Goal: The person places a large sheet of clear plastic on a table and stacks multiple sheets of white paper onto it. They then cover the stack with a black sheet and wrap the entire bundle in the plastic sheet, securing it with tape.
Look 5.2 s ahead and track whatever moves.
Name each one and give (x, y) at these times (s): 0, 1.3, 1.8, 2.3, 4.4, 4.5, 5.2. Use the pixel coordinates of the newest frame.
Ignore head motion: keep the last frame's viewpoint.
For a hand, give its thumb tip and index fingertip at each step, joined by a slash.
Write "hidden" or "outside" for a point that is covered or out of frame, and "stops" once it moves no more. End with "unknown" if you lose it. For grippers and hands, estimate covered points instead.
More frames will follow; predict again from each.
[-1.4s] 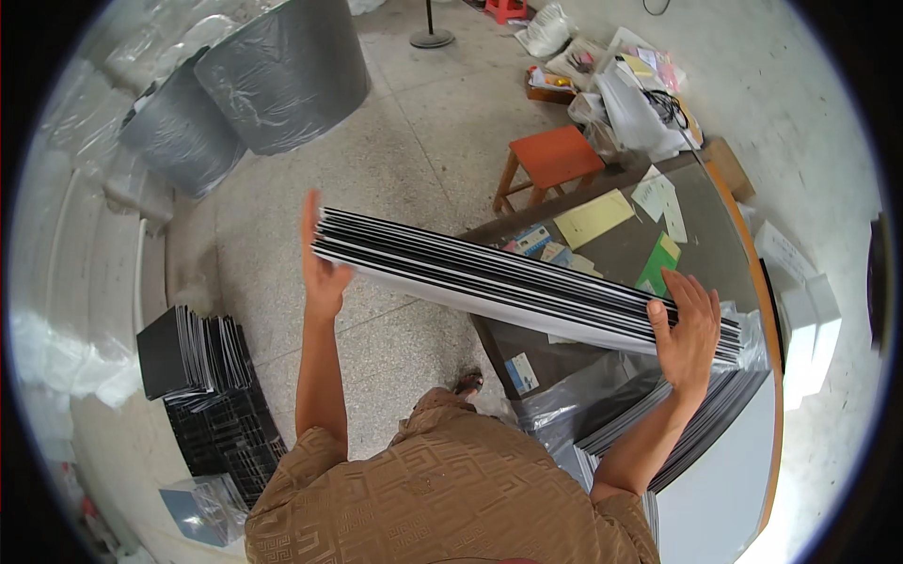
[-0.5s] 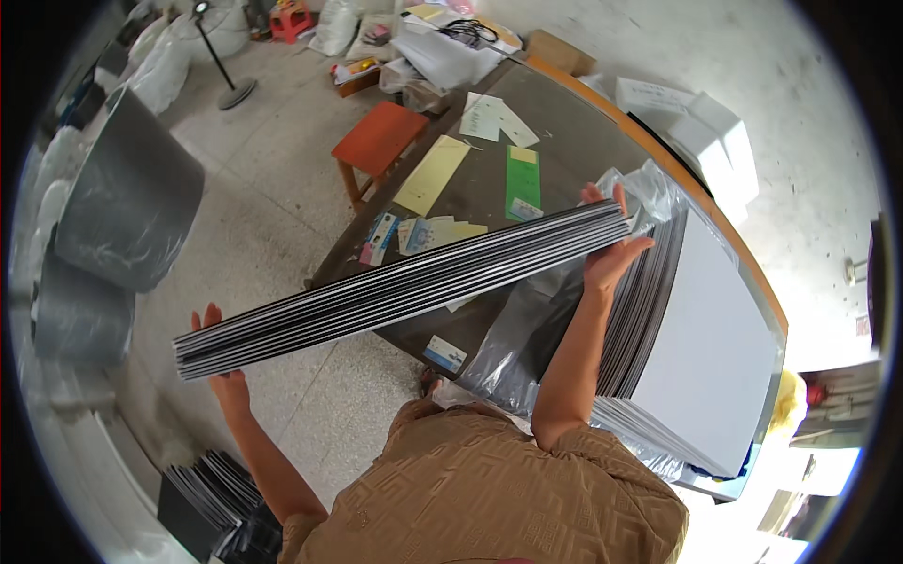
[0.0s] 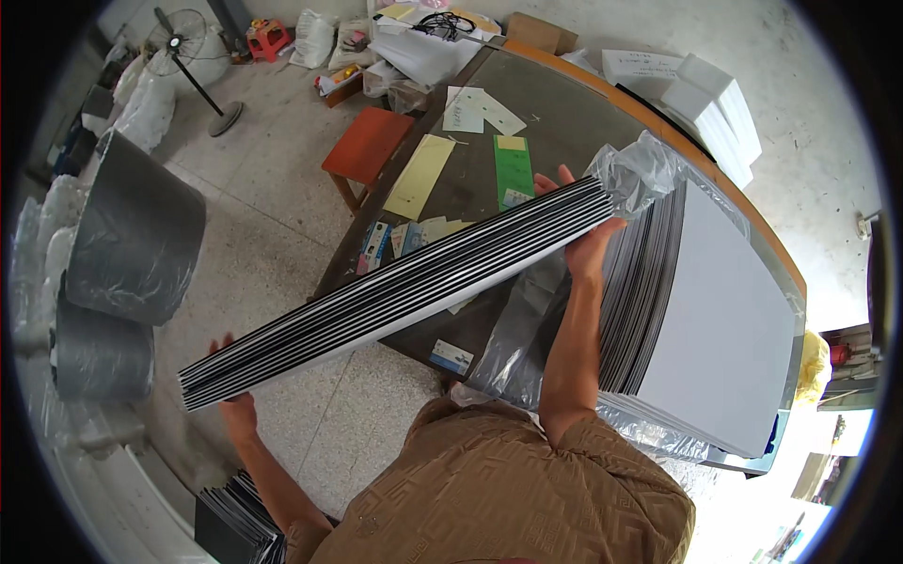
bundle of white sheets with black backs: (402, 290) (700, 341) (757, 366) (717, 433) stops
black cover sheet: hidden hidden hidden hidden (809, 234) (820, 286) (679, 290)
left hand: (232, 379)/(207, 344) (180, 44)/(225, 44) (653, 151)/(646, 161) (635, 191)/(593, 183) (805, 270)/(817, 189) (837, 190)/(824, 128) (640, 176)/(628, 162)
right hand: (631, 224)/(568, 167) (855, 252)/(818, 246) (811, 340)/(798, 341) (792, 398)/(787, 383) unknown

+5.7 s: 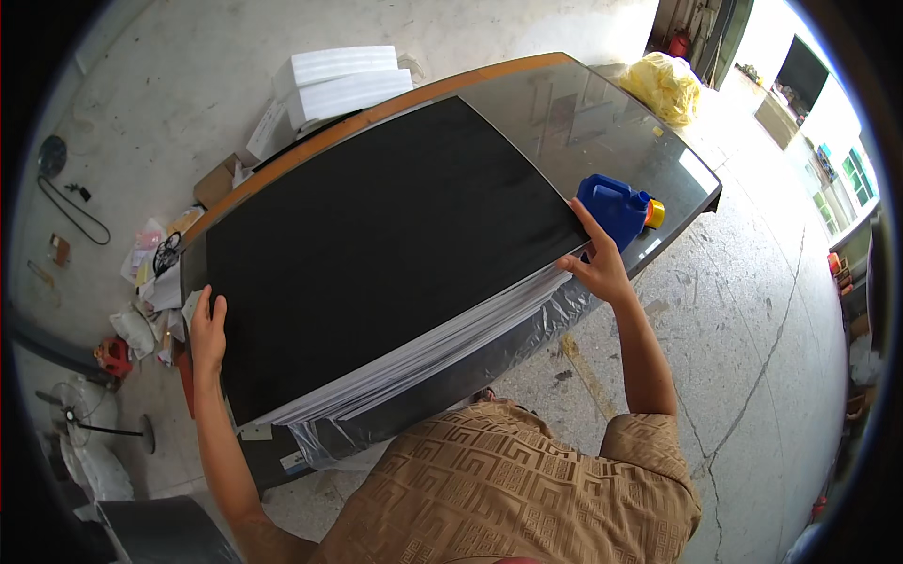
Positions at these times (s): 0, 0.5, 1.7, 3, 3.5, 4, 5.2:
large clear plastic sheet: (459, 378) (459, 378) (459, 378) (530, 401) (493, 429) (436, 355) (333, 340)
left hand: (218, 295)/(209, 284) (266, 422)/(243, 381) (217, 420)/(228, 393) (528, 408)/(532, 410) (410, 523)/(416, 508) (220, 440)/(236, 437) (202, 399)/(207, 379)
right hand: (559, 266)/(576, 201) (568, 256)/(580, 204) (627, 256)/(624, 249) (678, 365)/(656, 353) (663, 328)/(659, 346) (679, 242)/(670, 221) (469, 234)/(458, 185)

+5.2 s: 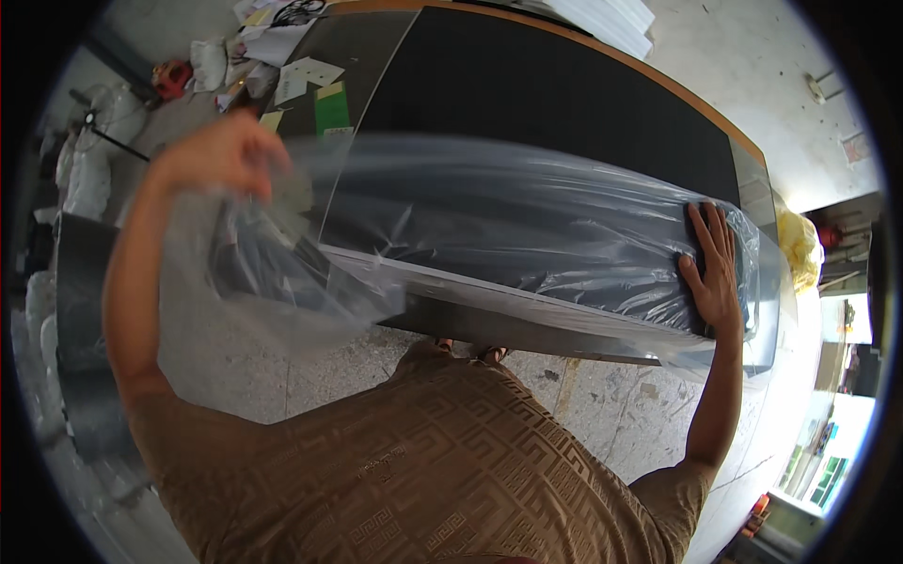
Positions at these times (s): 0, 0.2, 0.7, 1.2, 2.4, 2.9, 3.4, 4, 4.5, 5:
large clear plastic sheet: (494, 233) (492, 189) (607, 217) (639, 236) (638, 218) (633, 221) (634, 218) (630, 178) (614, 159) (565, 146)
left hand: (265, 184)/(288, 161) (246, 43)/(256, 30) (451, 166)/(481, 110) (536, 211)/(553, 162) (551, 203)/(553, 151) (626, 60)/(637, 33) (682, 84)/(671, 80) (498, 32)/(506, 29) (418, 256)/(408, 149) (253, 55)/(251, 44)
right hand: (679, 258)/(695, 208) (675, 253)/(691, 202) (683, 254)/(706, 206) (736, 188)/(737, 166) (723, 111)/(709, 98) (780, 167)/(787, 170) (805, 206)/(812, 193) (663, 182)/(672, 147) (671, 182)/(669, 130) (665, 180)/(662, 150)

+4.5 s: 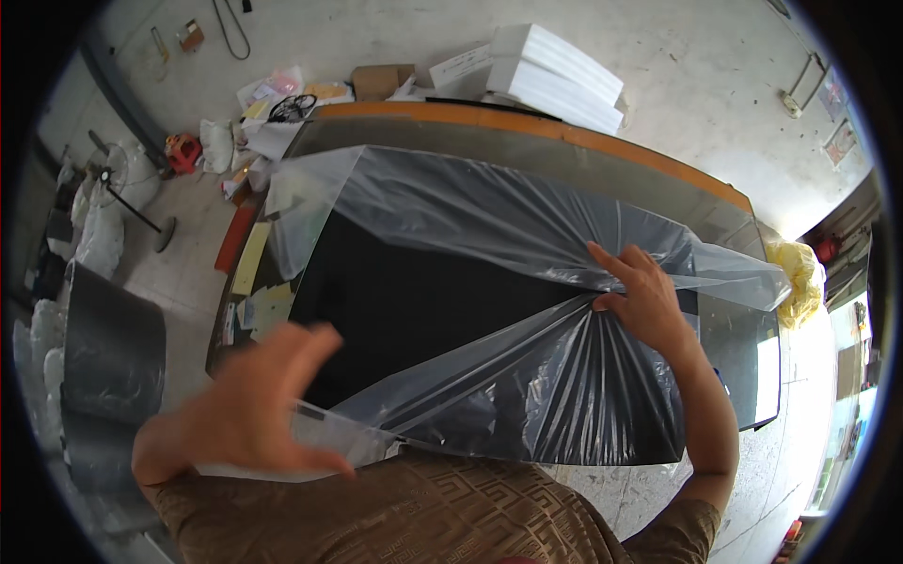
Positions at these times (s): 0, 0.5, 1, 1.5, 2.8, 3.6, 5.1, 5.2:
large clear plastic sheet: (529, 296) (470, 303) (503, 293) (501, 293) (485, 298) (500, 300) (523, 312) (535, 307)
orange and blue tape dispenser: hidden hidden hidden hidden hidden hidden (722, 419) (742, 438)
left hand: (324, 419)/(314, 335) (213, 214)/(210, 203) (452, 260)/(466, 176) (443, 220)/(443, 217) (234, 313)/(249, 280) (437, 261)/(452, 248) (406, 247)/(431, 233) (419, 260)/(446, 249)
right hand: (603, 300)/(597, 245) (594, 301)/(588, 271) (589, 295)/(586, 278) (562, 301)/(573, 255) (476, 275)/(494, 274) (528, 292)/(537, 257) (733, 435)/(732, 424) (750, 442)/(750, 425)

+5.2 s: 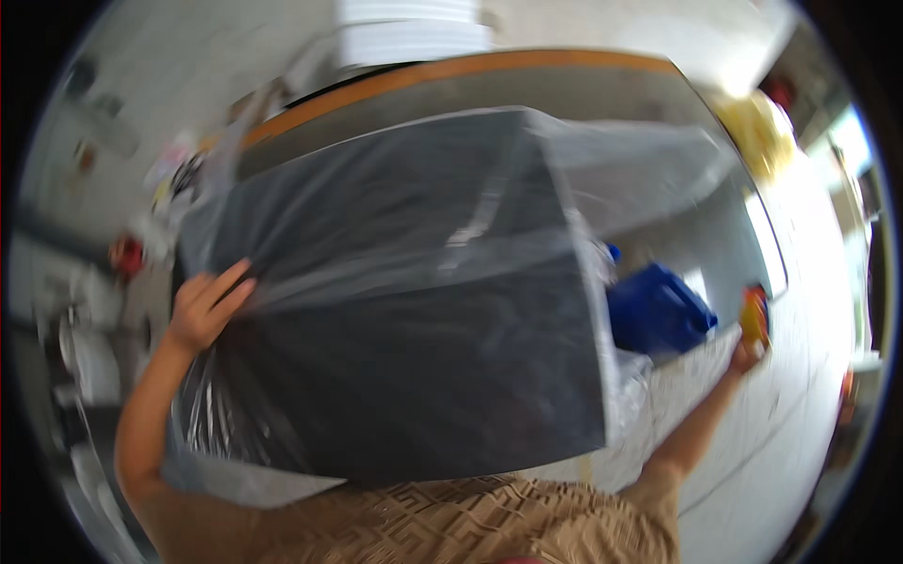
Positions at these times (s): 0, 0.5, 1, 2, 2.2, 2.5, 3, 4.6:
large clear plastic sheet: (409, 282) (372, 295) (377, 314) (356, 323) stops
orange and blue tape dispenser: (755, 316) (410, 178) (271, 239) (230, 405) (192, 405) (229, 444) (220, 437) (339, 561)
left hand: (223, 318)/(231, 299) (256, 323)/(263, 307) (262, 324)/(268, 307) (247, 447)/(264, 417) (258, 423)/(274, 372) (249, 396)/(270, 336) (287, 398)/(309, 351) (258, 371)/(273, 333)
right hand: (766, 321)/(759, 299) (478, 171)/(486, 103) (253, 205)/(273, 188) (215, 406)/(231, 369) (159, 408)/(183, 363) (170, 457)/(197, 364) (185, 432)/(193, 396) outside/(346, 550)

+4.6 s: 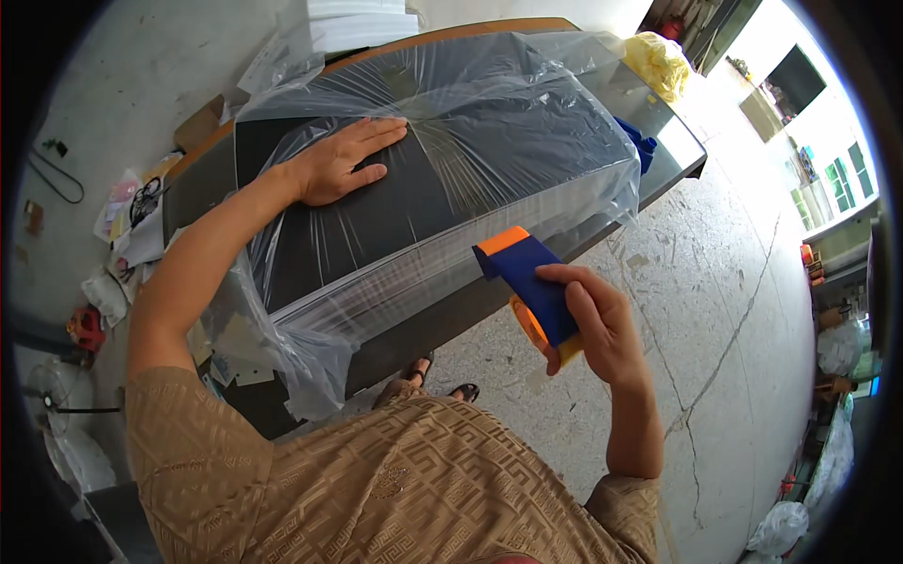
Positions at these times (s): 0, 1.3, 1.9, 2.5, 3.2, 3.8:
large clear plastic sheet: (437, 176) (437, 176) (422, 194) (424, 217) (400, 195) (417, 194)
orange and blue tape dispenser: (533, 296) (438, 44) (374, 60) (282, 95) (287, 88) (264, 108)
left hand: (382, 168)/(404, 129) (287, 235)/(279, 186) (295, 142)/(310, 84) (205, 172)/(200, 161) (150, 206)/(147, 208) (186, 218)/(158, 187)
right hand: (567, 276)/(537, 269) (412, 142)/(397, 92) (370, 151)/(342, 119) (298, 181)/(272, 145) (296, 183)/(267, 142) (301, 175)/(255, 179)

